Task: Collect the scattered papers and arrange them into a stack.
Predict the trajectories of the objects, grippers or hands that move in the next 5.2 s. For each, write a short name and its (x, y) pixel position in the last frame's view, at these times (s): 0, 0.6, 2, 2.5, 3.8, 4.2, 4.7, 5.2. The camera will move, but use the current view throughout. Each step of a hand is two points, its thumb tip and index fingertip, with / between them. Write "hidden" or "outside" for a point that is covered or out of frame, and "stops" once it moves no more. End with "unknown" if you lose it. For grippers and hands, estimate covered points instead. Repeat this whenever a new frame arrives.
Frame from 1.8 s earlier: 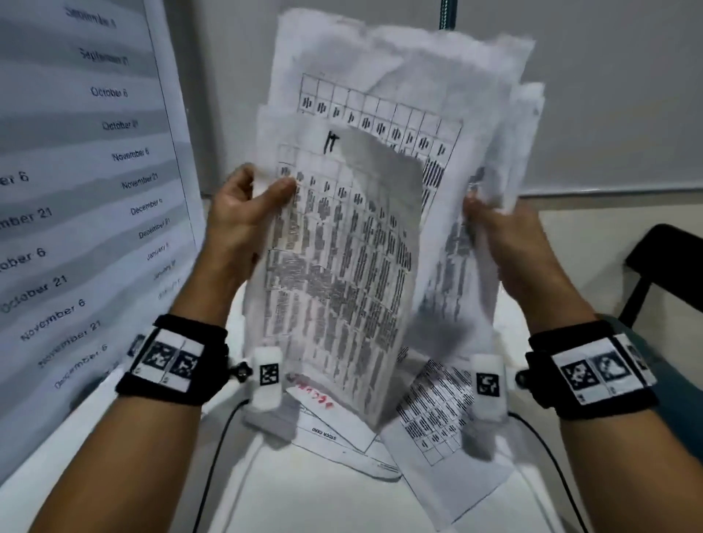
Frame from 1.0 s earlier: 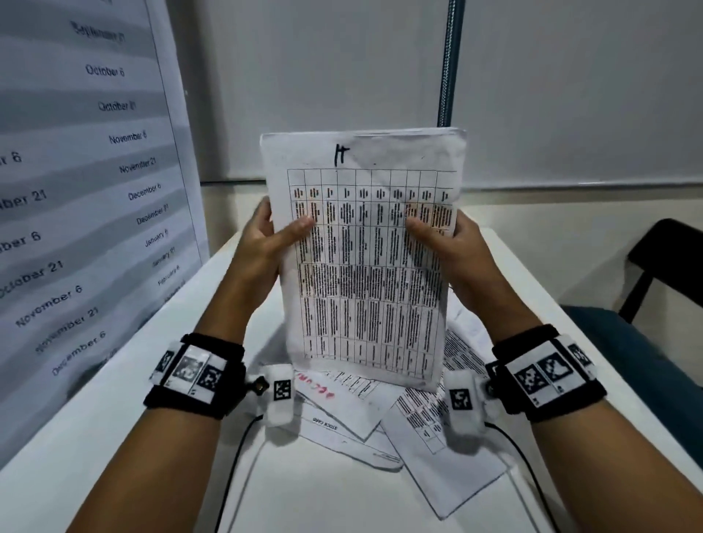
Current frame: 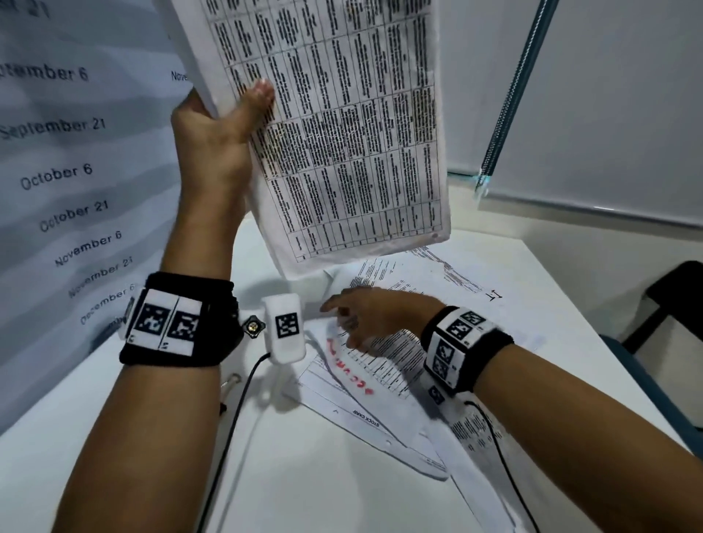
stack of papers: (330, 115) (328, 123) (393, 153) (456, 184) (316, 112) (321, 111) (323, 117) (332, 124)
sheet marked SECURITY in red: (384, 374) (537, 249) (493, 297) (503, 183) (317, 110) (321, 109) (333, 116) (348, 123)
printed table sheet: (467, 440) (467, 440) (461, 335) hidden hidden hidden hidden hidden
printed table sheet: hidden hidden hidden hidden (387, 334) (392, 339) (425, 354) (467, 327)
left hand: (271, 88)/(258, 80) (259, 68)/(244, 63) (366, 153)/(355, 153) (408, 160)/(384, 133) (262, 83)/(243, 81) (265, 82)/(248, 79) (271, 84)/(253, 76) (289, 93)/(272, 88)
right hand: (352, 347)/(325, 312) (580, 186)/(566, 185) (527, 191)/(516, 185) (545, 137)/(603, 109) (365, 349)/(321, 311) (361, 349)/(328, 317) (361, 356)/(359, 341) (493, 261)/(504, 272)

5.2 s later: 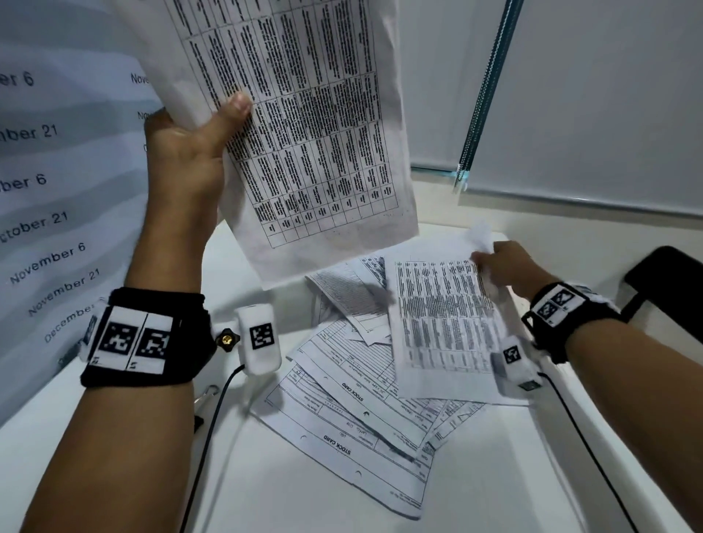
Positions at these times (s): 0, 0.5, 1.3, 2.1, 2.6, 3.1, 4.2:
stack of papers: (297, 126) (298, 130) (253, 120) (390, 255) (372, 223) (388, 216) (392, 229)
sheet marked SECURITY in red: (297, 126) (298, 130) (253, 120) hidden hidden hidden hidden
printed table sheet: (450, 324) (431, 356) (450, 323) (503, 172) (449, 152) (441, 158) (418, 201)
sheet marked I.T: (406, 273) (396, 273) (396, 230) (387, 224) (345, 193) (338, 208) (319, 189)
left hand: (249, 96)/(230, 90) (251, 103)/(236, 99) (208, 93)/(187, 108) (358, 180)/(372, 191) (341, 202)/(347, 186) (346, 187)/(359, 180) (349, 197)/(347, 178)
right hand: (473, 257)/(484, 268) (437, 300)/(446, 280) (483, 248)/(496, 252) (381, 182)/(367, 164) (440, 156)/(523, 95) (474, 178)/(485, 163) (504, 175)/(488, 184)

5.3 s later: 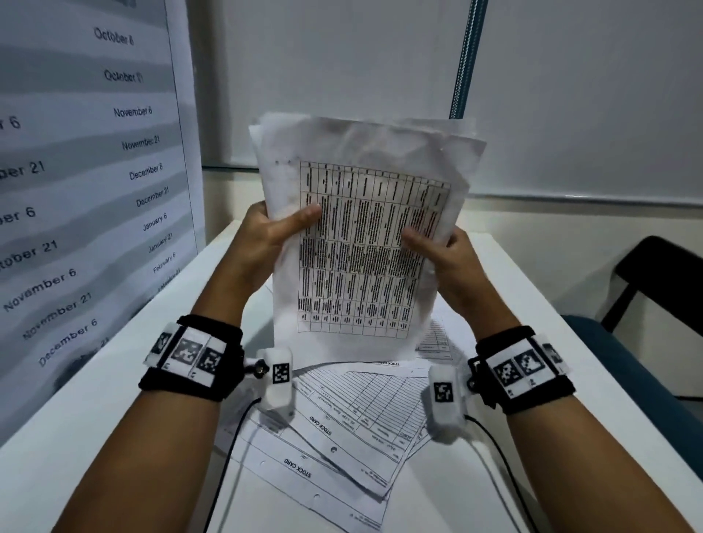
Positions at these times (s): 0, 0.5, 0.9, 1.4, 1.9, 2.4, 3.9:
stack of papers: (362, 242) (367, 240) (356, 245) (362, 241) (514, 170) (521, 168) (563, 171)
printed table sheet: (365, 242) (367, 240) (356, 245) (362, 241) (514, 170) (521, 168) (563, 171)
stock card sheets: (362, 420) (362, 420) (362, 420) (362, 420) (362, 420) (362, 420) (357, 407)
left hand: (317, 205)/(318, 204) (294, 165)/(295, 147) (297, 141)/(278, 100) (311, 199)/(314, 194) (362, 305)/(362, 288) (384, 352)/(415, 309) (423, 362)/(447, 364)
right hand: (397, 230)/(398, 222) (426, 202)/(422, 186) (426, 181)/(431, 147) (414, 214)/(407, 211) (546, 166)/(548, 182) (566, 162)/(561, 183) (609, 157)/(632, 180)

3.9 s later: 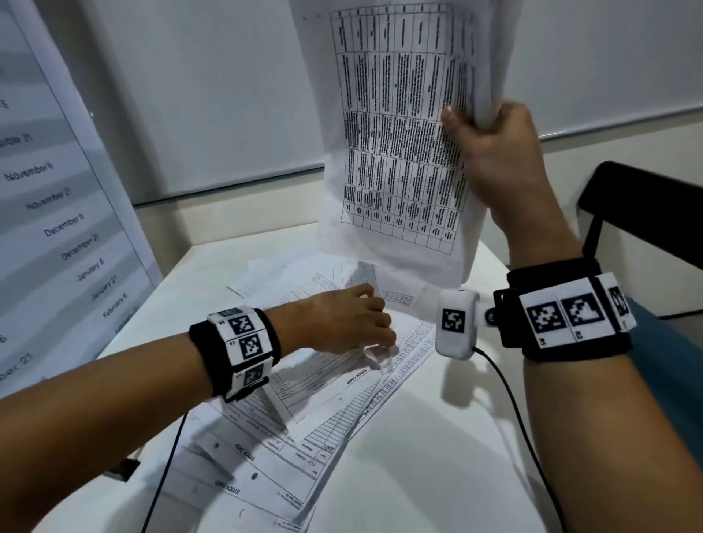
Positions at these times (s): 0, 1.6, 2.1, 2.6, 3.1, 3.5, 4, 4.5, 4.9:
stack of papers: (404, 132) (374, 154) (386, 142) (352, 156) (294, 237) (280, 251) (264, 247) (265, 244) (262, 215)
printed table sheet: (404, 132) (374, 154) (386, 142) (352, 156) hidden hidden hidden hidden hidden
stock card sheets: (308, 401) (248, 455) (221, 368) (271, 217) (284, 261) (275, 279) (264, 281) (258, 251) (260, 226)
left hand: (362, 344)/(385, 341) (328, 419)/(324, 421) (294, 309)/(306, 305) (230, 147)/(208, 114) (225, 196)/(216, 189) (183, 189)/(164, 180) (210, 211)/(204, 201) (164, 182)/(170, 178) (211, 203)/(207, 192)
right hand: (443, 107)/(462, 125) (406, 124)/(413, 144) (422, 116)/(426, 138) (384, 143)/(386, 156) (335, 223)/(308, 210) (315, 208)/(329, 190) (310, 196)/(313, 190) (331, 180)/(323, 166) (311, 199)/(313, 194)

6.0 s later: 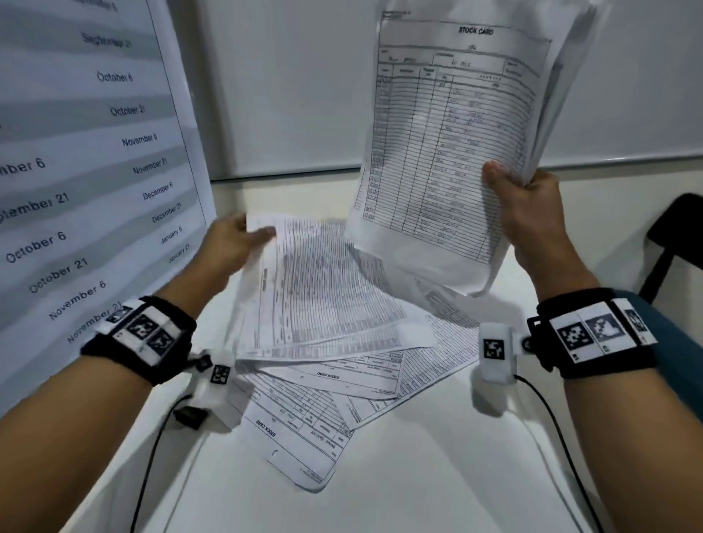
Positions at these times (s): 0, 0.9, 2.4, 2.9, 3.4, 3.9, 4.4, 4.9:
stack of papers: (456, 137) (477, 118) (470, 126) (457, 147) (398, 195) (365, 197) (359, 235) (380, 218)
stock card sheets: (450, 143) (471, 118) (468, 126) (451, 152) hidden hidden hidden hidden
stock card sheet: (319, 291) (244, 253) (339, 377) (238, 259) (309, 259) (350, 192) (369, 233) (371, 226)
left hand: (274, 229)/(268, 226) (273, 117)/(264, 121) (272, 324)/(266, 319) (251, 169)/(252, 165) (350, 124)/(351, 107) (272, 89)/(233, 80) (318, 169)/(298, 163) (279, 202)/(289, 230)
right hand: (484, 163)/(482, 169) (516, 135)/(512, 165) (506, 136)/(505, 151) (495, 151)/(505, 178) (416, 198)/(405, 215) (421, 180)/(427, 176) (399, 200)/(405, 186) (415, 207)/(417, 219)

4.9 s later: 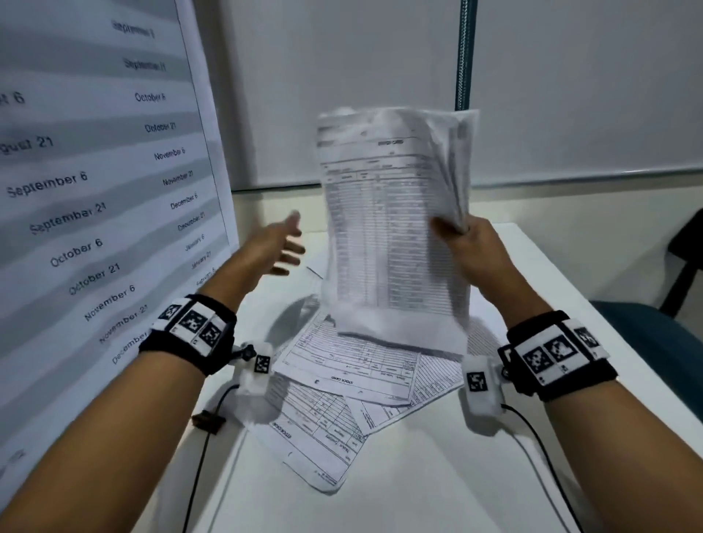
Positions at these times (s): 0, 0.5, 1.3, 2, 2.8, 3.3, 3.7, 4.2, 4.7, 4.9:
stack of papers: (395, 229) (485, 148) (528, 135) (519, 149) (408, 185) (400, 181) (381, 243) (403, 225) (456, 166) (475, 147)
stock card sheet: (390, 236) (479, 153) (522, 135) (513, 149) hidden hidden hidden hidden hidden hidden
stock card sheet: (351, 360) (364, 335) (374, 249) (404, 278) (389, 217) (398, 203) (379, 248) (398, 233) (458, 172) (482, 149)
stock card sheet: (412, 390) (412, 390) (412, 390) (412, 390) (412, 390) (412, 390) (412, 390) (412, 390) (420, 341) (417, 321)
left hand: (299, 213)/(307, 239) (319, 328)/(314, 316) (317, 239)/(321, 236) (406, 292)/(398, 300) (428, 162)/(438, 151) (327, 137)/(263, 98) (332, 204)/(325, 198) (334, 278)/(311, 278) (344, 313)/(340, 312) (305, 293)/(302, 287)
right hand: (429, 218)/(432, 230) (524, 155)/(518, 161) (592, 126)/(580, 139) (572, 138)/(575, 151) (459, 170)/(447, 177) (451, 180)/(460, 162) (420, 225)/(432, 207) (445, 208)/(446, 234) (508, 159)/(494, 184) (532, 144)/(518, 167)

